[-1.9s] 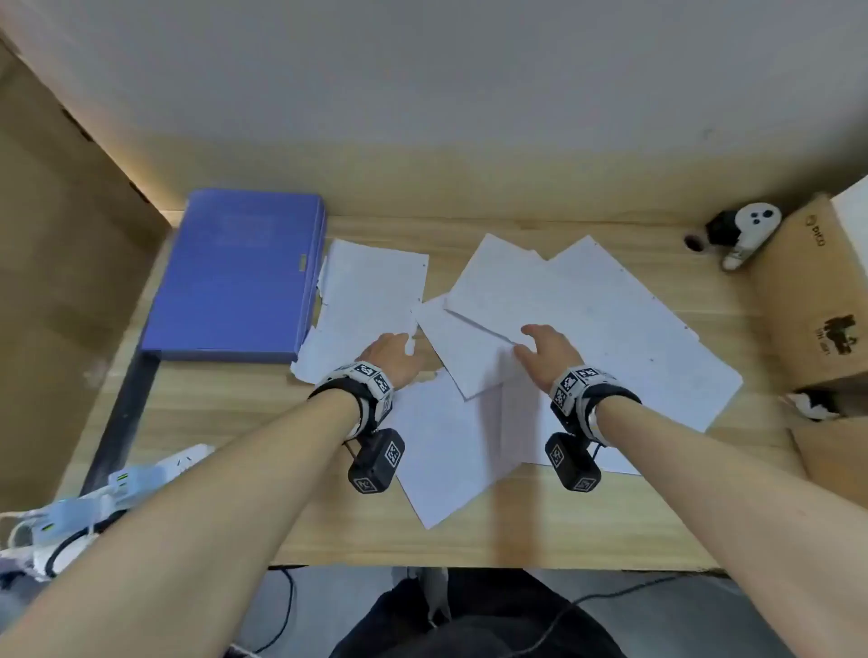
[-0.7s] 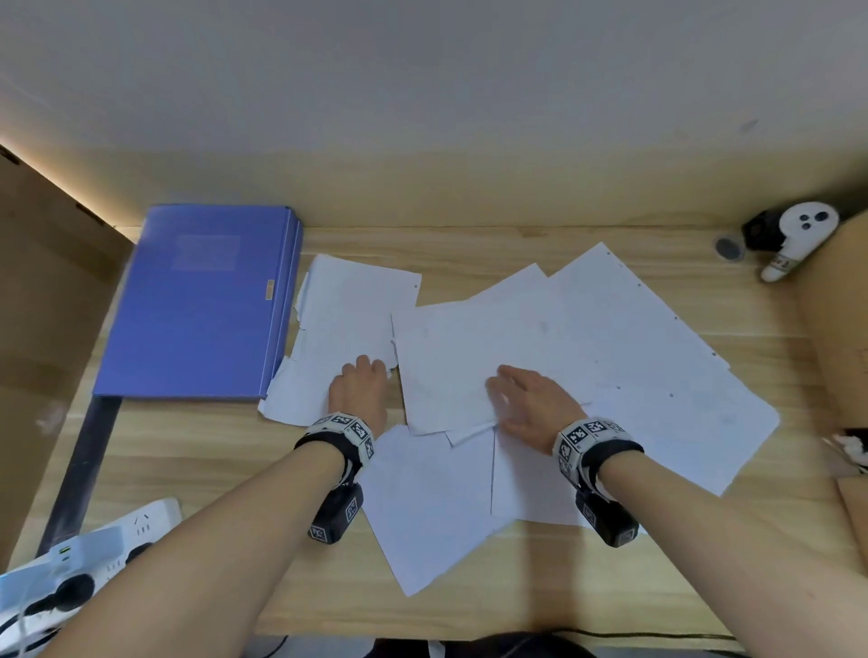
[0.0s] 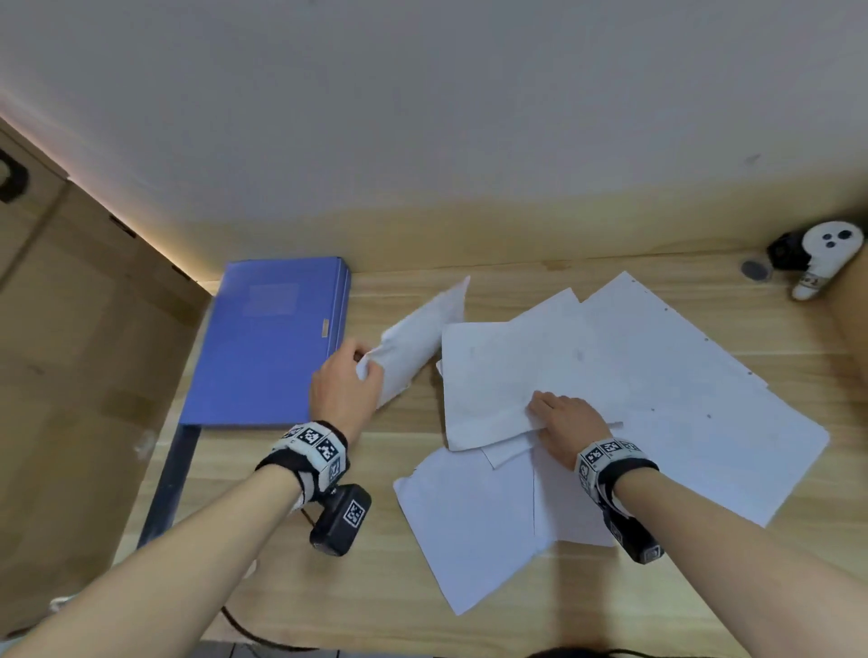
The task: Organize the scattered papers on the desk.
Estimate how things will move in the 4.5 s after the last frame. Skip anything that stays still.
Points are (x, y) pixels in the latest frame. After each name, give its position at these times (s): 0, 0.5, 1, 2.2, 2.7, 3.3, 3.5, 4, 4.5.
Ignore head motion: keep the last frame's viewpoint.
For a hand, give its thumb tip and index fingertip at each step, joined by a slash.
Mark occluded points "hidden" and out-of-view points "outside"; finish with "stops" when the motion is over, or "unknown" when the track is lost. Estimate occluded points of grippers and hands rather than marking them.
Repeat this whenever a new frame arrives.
torn white sheet with small table: (414, 342) (411, 395) (383, 391) (384, 382) stops
white sheet with gray map: (522, 380) (522, 380) (522, 380) (536, 342) (537, 368) (527, 320) stops
torn white sheet with faint text: (471, 522) (471, 522) (471, 522) (471, 522) (471, 522) (471, 522) (471, 516) (457, 534) (524, 486)
white sheet with dense text: (597, 491) (597, 491) (597, 491) (597, 491) (597, 491) (597, 491) (634, 488) (628, 550) (598, 488)
left hand: (368, 361)/(369, 356) (367, 412)/(340, 380) (397, 443)/(397, 407) (468, 385)/(469, 391) (482, 393)/(467, 373) (493, 514)/(499, 481) (509, 569)/(503, 491) (462, 600)/(502, 535) (483, 514)/(478, 508)
right hand: (542, 429)/(533, 411) (555, 440)/(536, 421) (555, 457)/(536, 423) (593, 330)/(607, 351) (595, 362)/(604, 366) (601, 420)/(600, 402) (599, 496)/(611, 454) (626, 616)/(593, 544) (622, 529)/(614, 527)

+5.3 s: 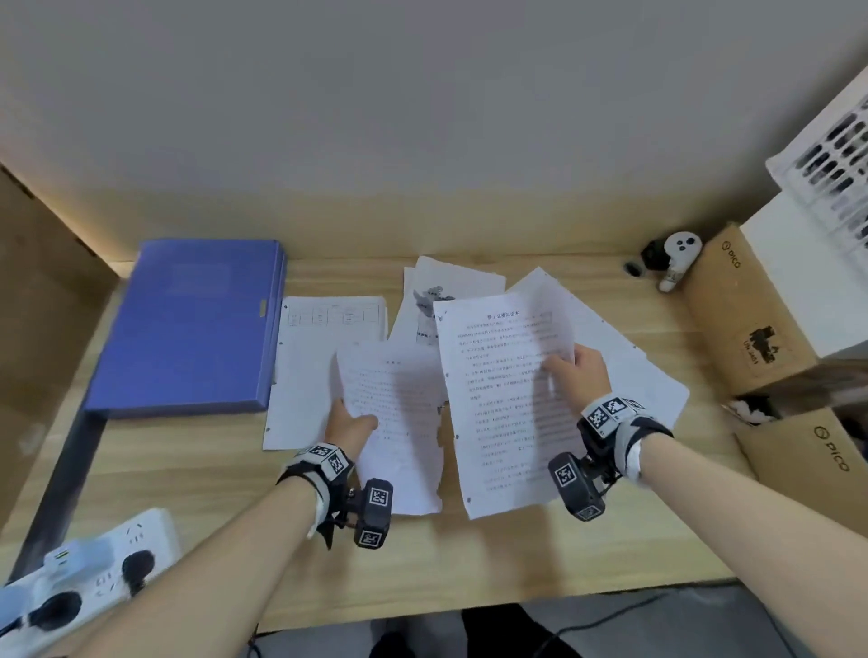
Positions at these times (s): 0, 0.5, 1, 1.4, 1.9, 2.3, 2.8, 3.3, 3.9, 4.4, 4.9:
white paper stack with bold Chinese heading: (604, 346) (604, 346) (604, 346) (604, 346) (602, 277) (516, 338) (438, 369) (487, 414) (566, 410) (548, 428) (526, 395)
torn white sheet with faint text: (393, 425) (386, 436) (369, 470) stops
white sheet with dense text: (509, 400) (466, 424) (457, 435) stops
white sheet with large grid table: hidden hidden hidden hidden hidden (634, 375) (585, 409) (565, 412) (565, 412) (565, 412) hidden
left hand: (373, 426)/(362, 409) (374, 410)/(360, 397) (488, 328)/(490, 315) (496, 351)/(495, 329) (529, 303)/(509, 291) (486, 330)/(488, 329) (396, 369)/(394, 366) (446, 393)/(442, 391) (452, 431)/(447, 415) (452, 442)/(449, 416) (413, 393)/(421, 390)
right hand: (550, 367)/(549, 376) (512, 386)/(517, 377) (596, 347)/(605, 328) (600, 354)/(618, 343) (624, 292)/(636, 297) (544, 386)/(542, 386) (553, 413)/(573, 441) (521, 380)/(520, 373) (573, 367)/(566, 354) (553, 396)/(557, 384) (558, 375)/(561, 362)

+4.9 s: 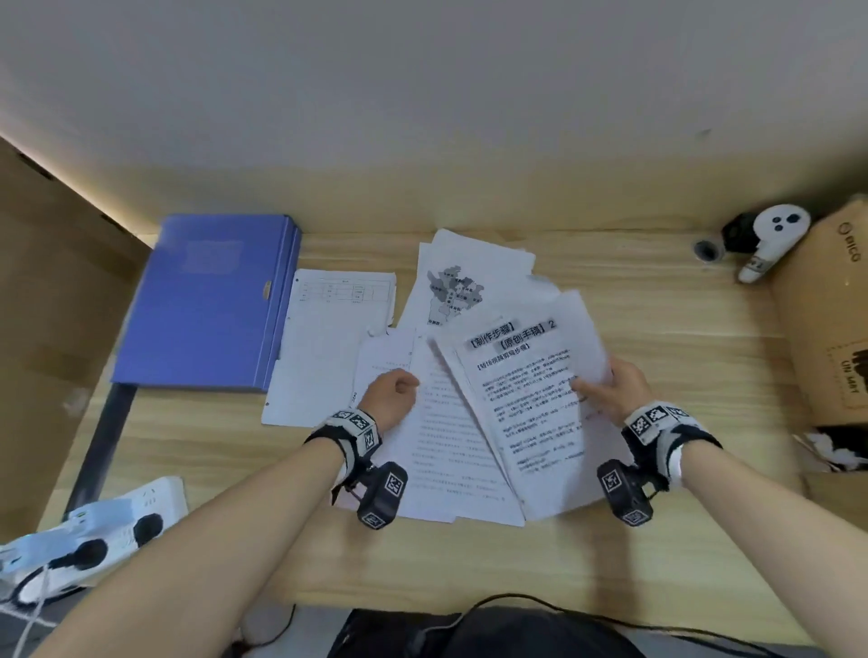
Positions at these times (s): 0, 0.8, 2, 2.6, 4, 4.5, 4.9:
white paper stack with bold Chinese heading: (533, 404) (450, 427) (543, 343) (572, 392) (584, 385) stops
white sheet with gray map: (468, 288) (468, 288) (468, 288) (453, 311) (470, 366) (472, 367) (465, 388)
white sheet with lined form: hidden hidden hidden hidden (384, 367) (371, 359) (353, 404)
torn white sheet with faint text: (380, 407) (348, 413) hidden hidden hidden hidden hidden
left hand: (408, 391)/(418, 387) (370, 394)/(379, 390) (422, 346)/(398, 320) (399, 316)/(400, 315) (365, 344)/(353, 357) (345, 330)/(358, 333) (384, 324)/(375, 340)
right hand: (573, 386)/(582, 369) (482, 430)/(506, 414) (568, 343)/(587, 346) (600, 368)/(653, 344) (505, 353)/(501, 381) (513, 355)/(510, 366) (505, 355)/(506, 367)

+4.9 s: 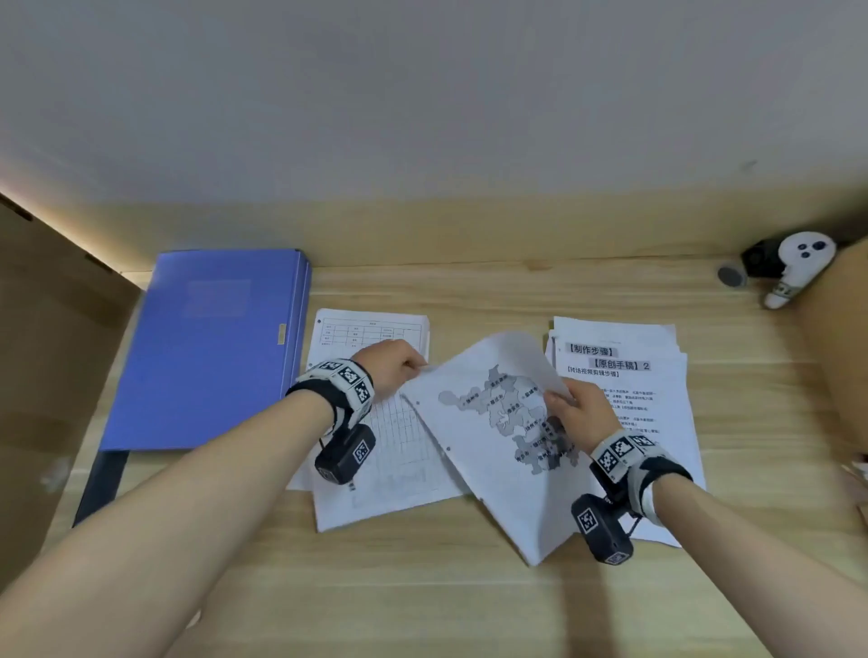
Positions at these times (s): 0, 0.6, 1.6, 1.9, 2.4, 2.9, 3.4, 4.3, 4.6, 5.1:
white paper stack with bold Chinese heading: (627, 421) (627, 421) (627, 421) (627, 421) (627, 421) (614, 428) (592, 410) (433, 448) (446, 450) (521, 308)
torn white sheet with small table: (364, 366) (359, 386) (374, 434) (406, 460) hidden hidden hidden hidden hidden hidden
white sheet with gray map: (509, 434) (437, 459) (461, 420) (442, 434) (438, 429) (438, 429) (438, 429) hidden hidden hidden
left hand: (417, 368)/(411, 387) (329, 427)/(323, 395) (358, 470)/(358, 425) (373, 488)/(379, 460) (435, 440)/(441, 422) (575, 434)/(553, 423) (556, 434)/(561, 417) (389, 449)/(382, 436) (397, 459)/(400, 431) (459, 363)/(447, 320)
right hand: (552, 397)/(557, 411) (445, 414)/(445, 392) (496, 392)/(509, 382) (485, 426)/(496, 409) (578, 421)/(588, 402) (685, 446)/(698, 433) (639, 426)/(637, 417) (487, 428)/(503, 424) (487, 456)/(494, 439) (561, 370)/(569, 329)

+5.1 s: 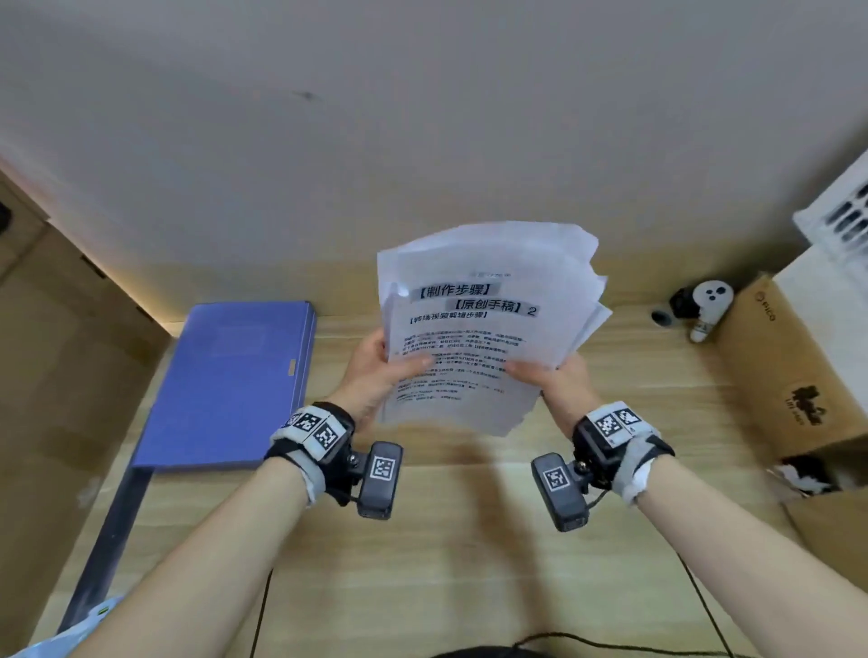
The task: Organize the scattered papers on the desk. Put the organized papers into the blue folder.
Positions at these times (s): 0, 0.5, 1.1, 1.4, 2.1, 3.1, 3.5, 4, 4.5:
white paper stack with bold Chinese heading: (477, 330) (478, 391) (482, 387) (487, 394) (532, 433) (554, 468) (557, 460) stops
blue box folder: (228, 383) (228, 383) (228, 383) (228, 383) (228, 383) (228, 383) (228, 383) (243, 382) (280, 379)
left hand: (431, 366)/(423, 338) (445, 381)/(438, 362) (447, 356)/(442, 347) (452, 374)/(452, 365) (502, 436)/(501, 427) (454, 433)/(449, 413) (319, 383)/(321, 364) (183, 409)/(159, 388) (209, 406)/(204, 387)
right hand: (506, 372)/(511, 343) (506, 384)/(512, 359) (521, 362)/(524, 356) (518, 384)/(524, 371) (567, 403)/(568, 395) (574, 423)/(587, 397) (424, 390)/(429, 370) (290, 402)/(308, 387) (311, 433)/(319, 404)

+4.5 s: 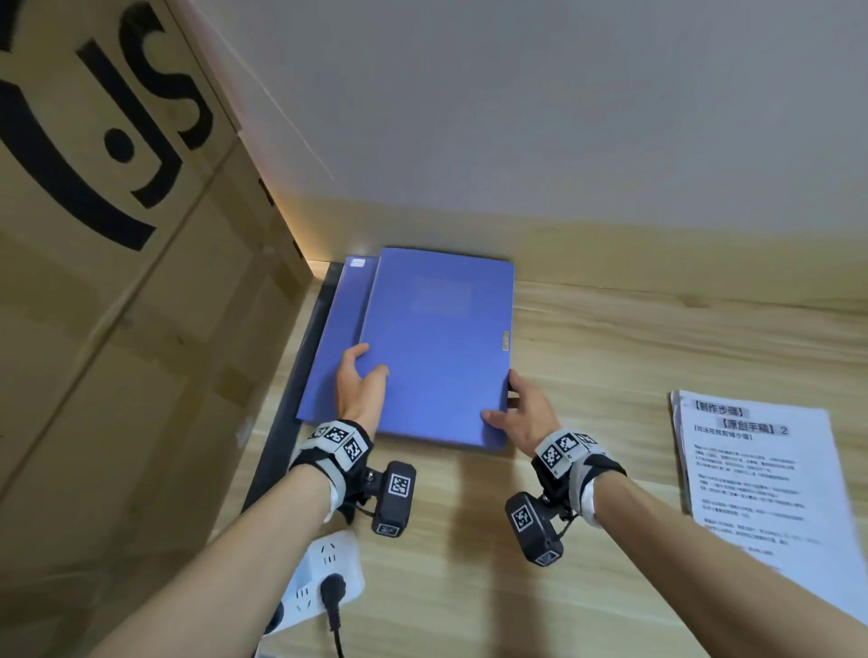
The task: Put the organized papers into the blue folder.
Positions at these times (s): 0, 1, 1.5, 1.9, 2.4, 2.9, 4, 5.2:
white paper stack with bold Chinese heading: (766, 495) (766, 495) (766, 495) (766, 495) (766, 495) (766, 495) (766, 495) (780, 405)
blue box folder: (437, 345) (558, 420) (560, 417) (573, 421) (567, 425) (531, 416) (540, 416) (540, 416)
left hand: (380, 369)/(370, 345) (594, 477)/(575, 433) (661, 458)/(608, 465) (662, 444)/(623, 457) (565, 389)/(573, 383) (406, 390)/(399, 318) (598, 432)/(581, 399) (752, 421)/(678, 405)
right hand: (482, 416)/(489, 384) (659, 489)/(658, 461) (705, 485)/(692, 461) (709, 475)/(693, 455) (640, 477)/(619, 443) (636, 466)/(633, 453) (770, 491)/(768, 460) outside

